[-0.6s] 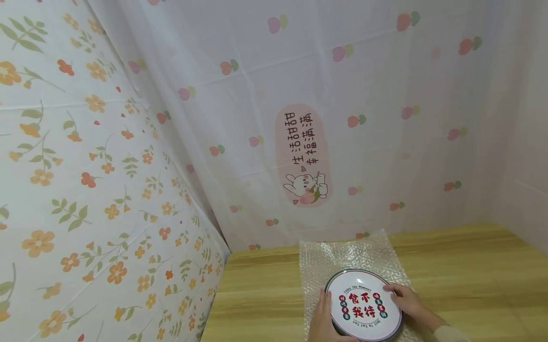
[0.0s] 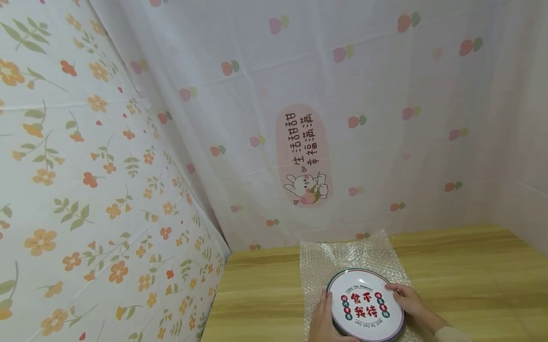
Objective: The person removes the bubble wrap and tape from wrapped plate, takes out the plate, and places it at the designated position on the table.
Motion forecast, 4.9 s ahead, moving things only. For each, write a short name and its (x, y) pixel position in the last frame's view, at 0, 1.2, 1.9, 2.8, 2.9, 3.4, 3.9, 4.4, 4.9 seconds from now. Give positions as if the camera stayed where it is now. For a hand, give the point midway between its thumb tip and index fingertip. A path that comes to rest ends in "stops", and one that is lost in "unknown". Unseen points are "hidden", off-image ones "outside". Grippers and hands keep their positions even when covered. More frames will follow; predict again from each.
white plate with red Chinese characters: (366, 305) (368, 302) (372, 303) (376, 300) (376, 300) (379, 300) (383, 299) (386, 299) (390, 298)
right hand: (395, 293) (398, 291) (401, 291) (407, 288) (407, 288) (411, 289) (414, 290) (417, 291) (423, 291)

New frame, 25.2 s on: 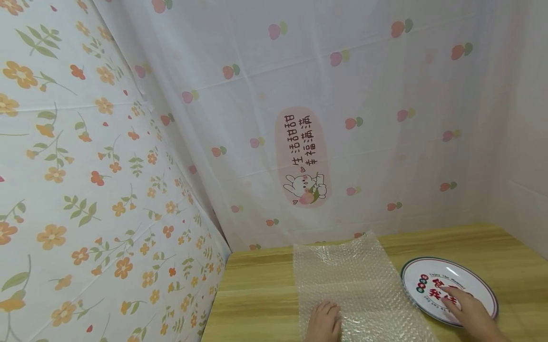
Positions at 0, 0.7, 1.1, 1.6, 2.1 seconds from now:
right hand: (447, 297) (430, 297) (421, 299) (409, 305) unknown

